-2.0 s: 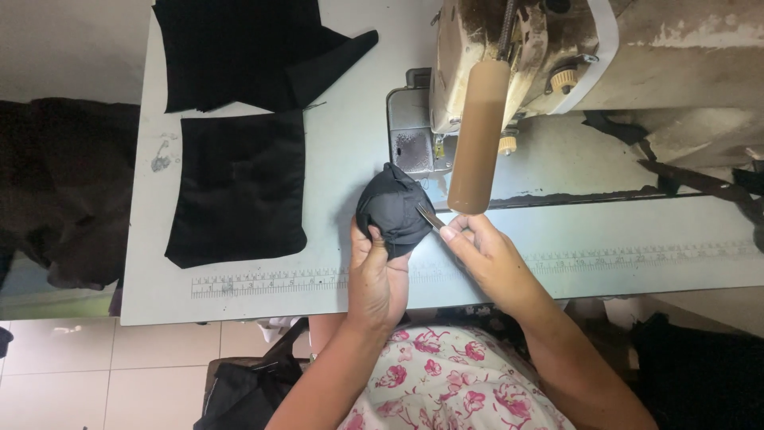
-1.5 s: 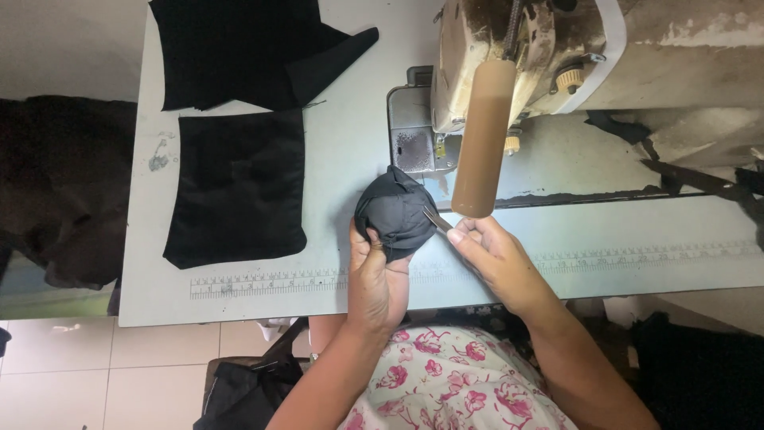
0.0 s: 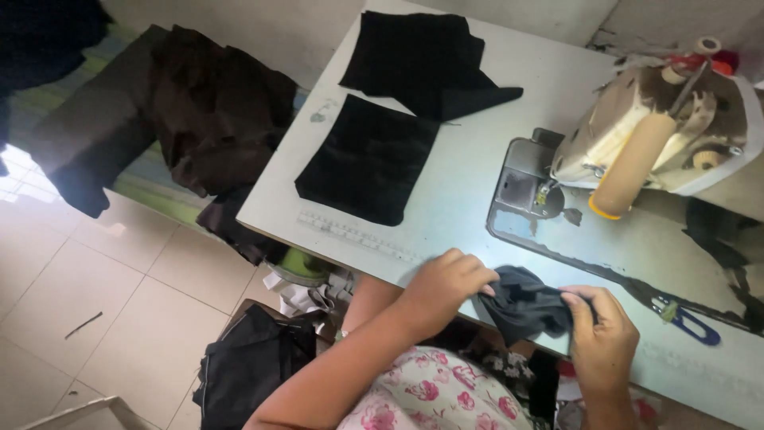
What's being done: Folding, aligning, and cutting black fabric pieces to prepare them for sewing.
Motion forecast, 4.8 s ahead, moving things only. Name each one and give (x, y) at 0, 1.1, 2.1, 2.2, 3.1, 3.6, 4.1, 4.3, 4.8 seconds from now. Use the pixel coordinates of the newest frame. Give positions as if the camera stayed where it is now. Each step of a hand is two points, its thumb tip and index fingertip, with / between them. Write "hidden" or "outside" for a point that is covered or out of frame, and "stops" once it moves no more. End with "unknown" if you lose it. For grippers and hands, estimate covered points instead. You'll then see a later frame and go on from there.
black fabric flap with tab: (525, 305) (512, 260) (655, 364) (762, 391) (532, 227) (512, 236) (512, 242) (518, 235) (516, 223)
black fabric pocket panel: (368, 160) (368, 160) (499, 263) (510, 269) (509, 297) (509, 297) (509, 297) (509, 297) (519, 293)
left hand: (483, 291)/(493, 280) (486, 261)/(496, 227) (518, 321)/(521, 269) (517, 316)/(526, 271) (491, 229)/(502, 189) (475, 230)/(484, 200) (471, 238)/(482, 203) (475, 252)/(500, 244) (475, 299)/(509, 270)
right hand: (571, 294)/(567, 294) (544, 291)/(550, 256) (681, 399)/(685, 384) outside (577, 269)/(580, 243) (545, 271)/(559, 242) (547, 275)/(559, 247) (512, 280)/(510, 261) (528, 240)/(535, 254)

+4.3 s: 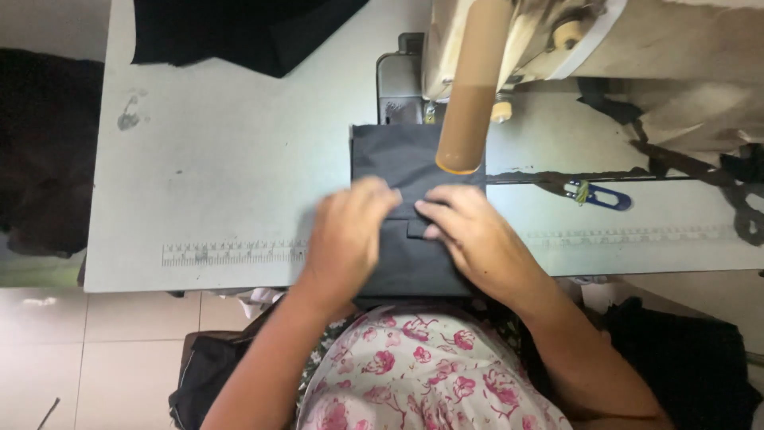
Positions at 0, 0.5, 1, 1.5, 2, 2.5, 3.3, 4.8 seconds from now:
black fabric flap with tab: (414, 177) (411, 161) (409, 133) (407, 158) (407, 170) (427, 192) (421, 192) (421, 193)
black fabric pocket panel: (412, 263) (430, 249) (418, 218) (429, 236) (430, 255) (416, 273) stops
left hand: (378, 213)/(399, 195) (395, 263)/(416, 221) (409, 257)/(415, 218) (410, 257)/(417, 216) (409, 259)/(417, 224) (386, 208)/(395, 174) (370, 170)/(345, 147) (374, 209)/(339, 181)
right hand: (423, 231)/(416, 208) (429, 176)/(442, 187) (462, 146)/(454, 140) (432, 173)/(426, 174) (436, 201)/(429, 202) (493, 165)/(493, 155) (481, 162)/(484, 152) (562, 187)/(570, 165)

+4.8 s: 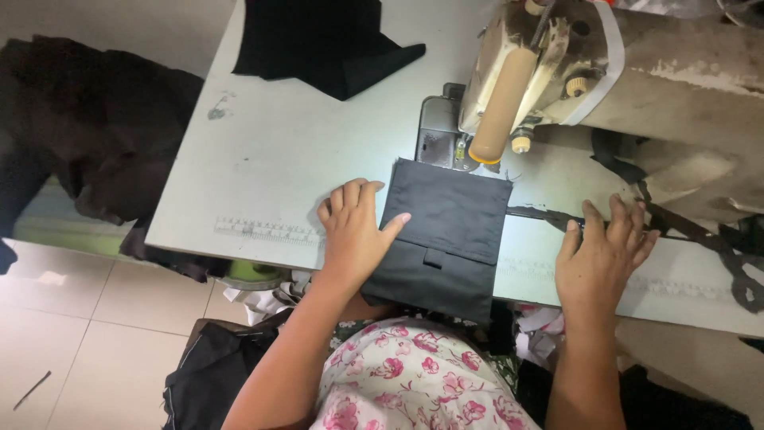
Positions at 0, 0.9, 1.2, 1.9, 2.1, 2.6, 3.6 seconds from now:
black fabric flap with tab: (449, 210) (447, 198) (446, 197) (455, 181) (452, 184) (450, 193) (453, 207)
black fabric pocket panel: (434, 284) (450, 276) (453, 272) (454, 261) (453, 262) (456, 272) (440, 286)
left hand: (406, 217)/(380, 189) (442, 277)/(438, 250) (439, 277)/(443, 240) (436, 276)/(446, 242) (437, 275)/(446, 242) (436, 275)/(446, 242) (416, 222)/(427, 189)
right hand: (576, 227)/(584, 208) (457, 226)/(457, 229) (455, 209)/(464, 222) (467, 216)/(460, 202) (461, 214)/(460, 211) (462, 230)/(454, 221) (474, 245)/(454, 229)

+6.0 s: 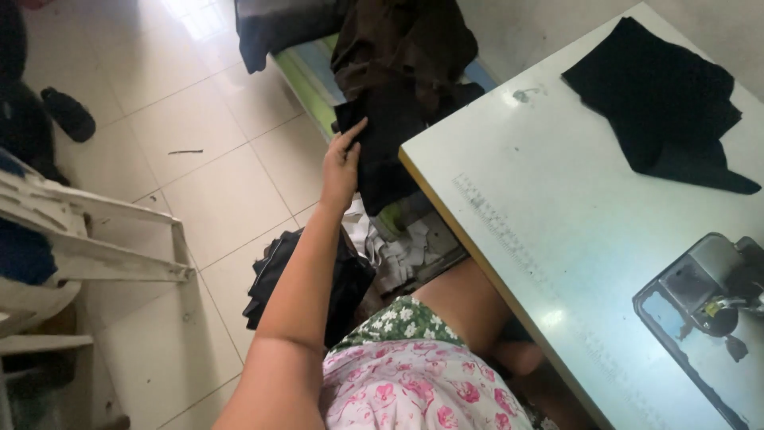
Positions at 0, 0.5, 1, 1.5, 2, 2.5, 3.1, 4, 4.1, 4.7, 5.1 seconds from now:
black fabric flap with tab: (380, 125) (373, 145) hidden hidden hidden hidden hidden hidden hidden hidden hidden
black fabric rectangle: hidden hidden hidden (688, 161) (631, 238) (616, 321) (599, 326) (677, 402) (680, 401) (681, 399) (714, 404)
wider black fabric panel: hidden hidden hidden (647, 87) (647, 87) (647, 87) (647, 82) (639, 84) (637, 84) (631, 86) (602, 208)
left hand: (357, 147)/(365, 119) (337, 172)/(329, 145) (319, 198)/(320, 185) (676, 162)/(636, 138) (596, 298)/(598, 290) (576, 274)/(589, 238) (643, 135)/(660, 130) (633, 129)/(641, 119) (635, 126)/(632, 120) (639, 115)/(647, 95) (592, 259)/(614, 235)

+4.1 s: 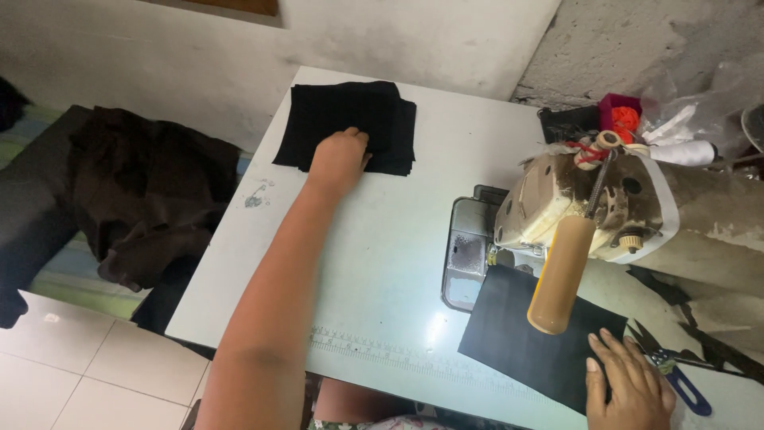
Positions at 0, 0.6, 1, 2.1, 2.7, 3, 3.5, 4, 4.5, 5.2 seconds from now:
black fabric rectangle: (540, 337) (540, 334) (555, 323) (611, 328) (611, 328) (611, 328) (611, 328) (595, 349) (591, 339) (510, 332)
wider black fabric panel: (344, 124) (347, 124) (374, 249) (437, 352) (433, 352) (434, 352) (435, 349) (371, 314) (410, 317) (393, 309)
left hand: (365, 155)/(361, 152) (366, 142)/(360, 125) (393, 301)/(401, 260) (366, 346)/(351, 335) (375, 326)/(364, 306) (375, 323)/(358, 305) (372, 328)/(387, 281) (390, 327)/(384, 284) (427, 332)/(431, 289) (416, 315)/(430, 285)
right hand: (595, 357)/(593, 337) (594, 354)/(595, 331) (577, 362)/(576, 327) (496, 358)/(495, 355) (487, 339)/(486, 322) (493, 343)/(492, 322) (492, 341)/(491, 319) (552, 374)/(540, 354) (604, 376)/(582, 345) (506, 367)/(490, 341)

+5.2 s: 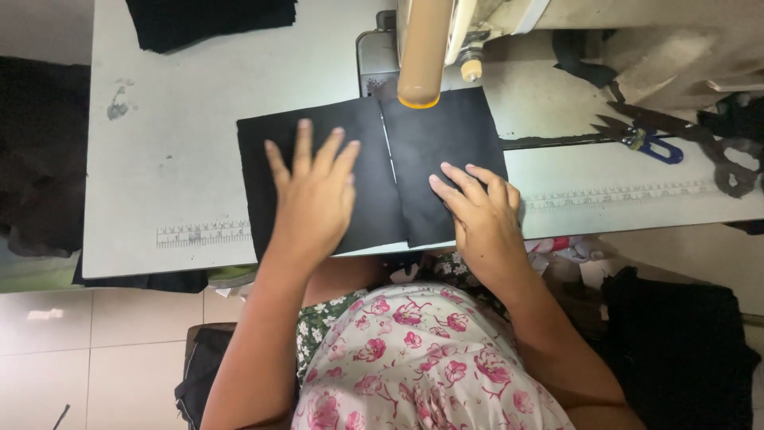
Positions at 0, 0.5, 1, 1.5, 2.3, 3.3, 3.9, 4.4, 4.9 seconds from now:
black fabric rectangle: (445, 165) (444, 167) (524, 149) (525, 149) (385, 208) (367, 196) (369, 196) (370, 195) (371, 190)
wider black fabric panel: (320, 182) (319, 181) (349, 196) (353, 193) (265, 144) stops
left hand: (348, 181)/(355, 146) (391, 202)/(379, 149) (423, 217)/(414, 161) (366, 205)/(356, 161) (338, 209)/(284, 133) (308, 171)/(255, 121) (297, 158)/(264, 105) (300, 154)/(278, 121) (300, 152)/(280, 127)
right hand: (451, 203)/(431, 183) (474, 198)/(456, 177) (547, 186)/(533, 160) (552, 171)/(591, 166) (437, 226)/(445, 142) (414, 196)/(402, 171) (414, 197)/(403, 169) (417, 195)/(402, 163) (402, 181)/(395, 120)

